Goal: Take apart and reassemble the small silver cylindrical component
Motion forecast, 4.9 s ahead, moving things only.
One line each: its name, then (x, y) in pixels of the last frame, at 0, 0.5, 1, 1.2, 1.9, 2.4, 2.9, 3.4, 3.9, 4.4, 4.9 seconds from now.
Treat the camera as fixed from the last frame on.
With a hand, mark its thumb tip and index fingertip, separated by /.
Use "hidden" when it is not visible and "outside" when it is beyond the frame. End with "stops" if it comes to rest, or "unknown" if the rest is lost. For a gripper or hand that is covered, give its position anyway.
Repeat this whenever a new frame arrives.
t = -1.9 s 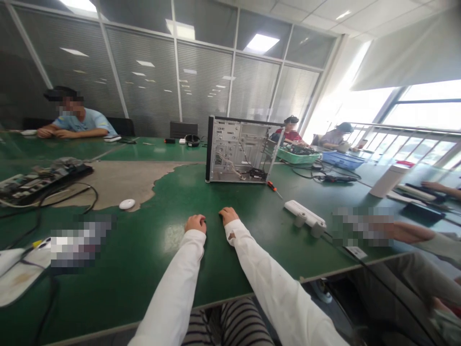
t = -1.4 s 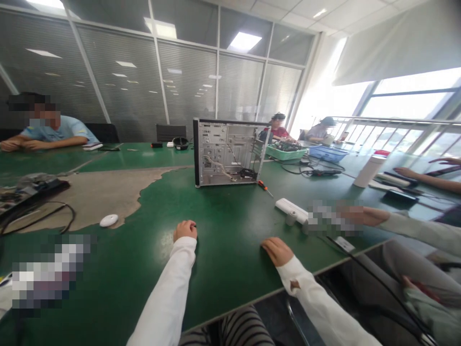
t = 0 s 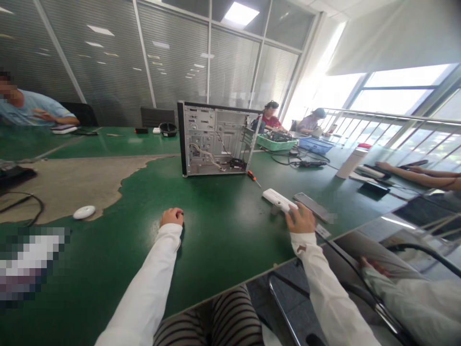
small silver cylinder: hidden (268, 205) (195, 209) (194, 209) (195, 210) (193, 210) (183, 214) (186, 210) (197, 215) (200, 206) (197, 206)
left hand: (179, 214)/(182, 213) (179, 216)/(182, 215) (179, 217)/(182, 214) (182, 220)/(186, 211) (195, 221)/(192, 214) (194, 215)/(187, 210) (182, 209)/(178, 210) (191, 212)/(185, 206) (197, 217)/(199, 207) (200, 218)/(193, 207) (192, 208)/(193, 211)
right hand: (287, 213)/(289, 206) (265, 208)/(267, 197) (196, 217)/(198, 196) (197, 216)/(197, 199) (193, 215)/(194, 206) (197, 210)/(198, 203) (195, 217)/(192, 216) (195, 211)/(191, 215) (198, 206)/(192, 210) (203, 204)/(206, 198) (200, 208)/(204, 199)

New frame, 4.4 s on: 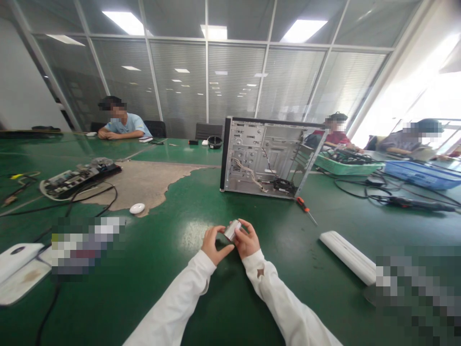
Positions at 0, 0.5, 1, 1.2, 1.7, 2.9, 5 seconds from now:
small silver cylinder: (233, 231) (229, 230) (226, 230) (230, 233) (232, 231) (230, 235) (223, 228)
left hand: (231, 245)/(225, 229) (223, 230)/(224, 234) (224, 238)/(223, 230) (221, 240)/(230, 238) (221, 228)/(228, 237) (228, 247)/(227, 226) unknown
right hand: (237, 231)/(241, 222) (232, 236)/(238, 225) (237, 231)/(236, 224) (237, 231)/(237, 228) (239, 234)/(244, 225) (236, 234)/(238, 227) (232, 237)/(233, 228)

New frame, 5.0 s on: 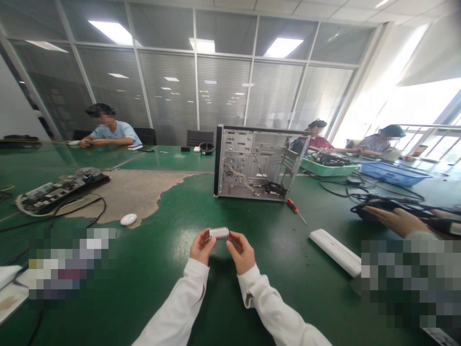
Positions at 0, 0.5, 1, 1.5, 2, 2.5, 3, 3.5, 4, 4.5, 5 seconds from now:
small silver cylinder: (219, 234) (224, 246) (229, 240) (225, 245) (225, 246) (222, 250) (218, 244) (217, 243) (227, 247) (284, 255) (331, 256)
right hand: (228, 242)/(230, 233) (229, 236)/(224, 243) (228, 244)/(232, 234) (225, 255)/(225, 235) (224, 252)/(223, 235) (225, 245)/(223, 243) (242, 240)/(241, 239) (253, 250)/(249, 241) (239, 259)/(237, 237) (283, 260)/(283, 242) (269, 261)/(265, 239)

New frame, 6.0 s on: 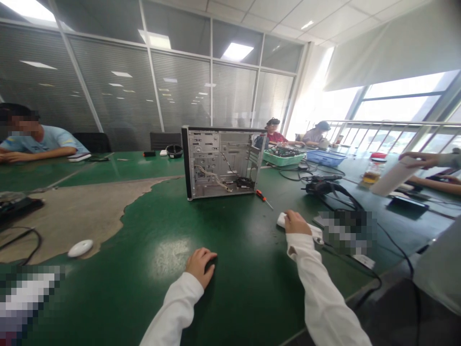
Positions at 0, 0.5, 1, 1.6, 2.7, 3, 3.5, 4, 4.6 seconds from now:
small silver cylinder: (313, 248) (313, 246) (313, 243) (213, 241) (197, 237) stops
left hand: (211, 266)/(216, 257) (211, 265)/(216, 256) (211, 265)/(216, 257) (185, 256)/(188, 243) (201, 249)/(194, 237) (197, 247)/(194, 238) (193, 238)/(188, 234) (187, 231)/(189, 235) (197, 240)/(191, 233)
right hand: (285, 217)/(283, 213) (296, 222)/(296, 221) (308, 239)/(313, 228) (213, 250)/(212, 225) (209, 248)/(201, 228) (204, 247)/(197, 229) (209, 239)/(208, 227) (203, 246)/(204, 227) (204, 243)/(204, 232)

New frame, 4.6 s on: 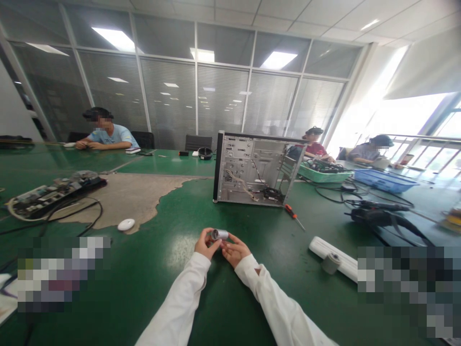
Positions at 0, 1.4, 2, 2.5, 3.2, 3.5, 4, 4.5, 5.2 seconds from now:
small silver cylinder: (220, 235) (230, 236) (227, 240) (225, 246) (226, 245) (223, 248) (226, 245) (226, 245) (218, 241)
tiny dark metal insert: hidden hidden hidden hidden hidden hidden (227, 243) (234, 233) (236, 245)
left hand: (220, 241)/(215, 232) (219, 239)/(219, 232) (212, 233)/(213, 230) (212, 234)/(213, 230) (223, 253)/(227, 241) (221, 251)/(226, 243) (227, 252)/(226, 240) (226, 254)/(226, 241) (216, 251)/(215, 241)
right hand: (227, 245)/(228, 234) (240, 232)/(226, 241) (228, 253)/(230, 230) (226, 258)/(223, 233) (233, 256)/(228, 231) (232, 254)/(228, 232) (229, 247)/(226, 239) (235, 236)/(234, 234) (247, 247)/(241, 240)

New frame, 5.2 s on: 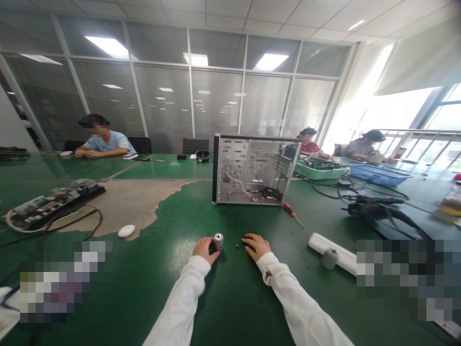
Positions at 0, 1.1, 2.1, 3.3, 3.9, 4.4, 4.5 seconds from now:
small silver cylinder: (218, 242) (232, 256) (360, 281) hidden (365, 279) stops
tiny dark metal insert: (237, 246) (237, 246) (237, 246) (366, 260) (366, 269) hidden hidden
left hand: (217, 253)/(216, 243) (226, 260)/(227, 256) (228, 257)/(230, 254) (224, 251)/(226, 246) stops
right hand: (248, 247)/(241, 240) (233, 266)/(230, 245) (350, 284)/(357, 268) (366, 262)/(369, 256) (372, 270)/(373, 270) (326, 254)/(333, 240) (319, 251)/(325, 237)

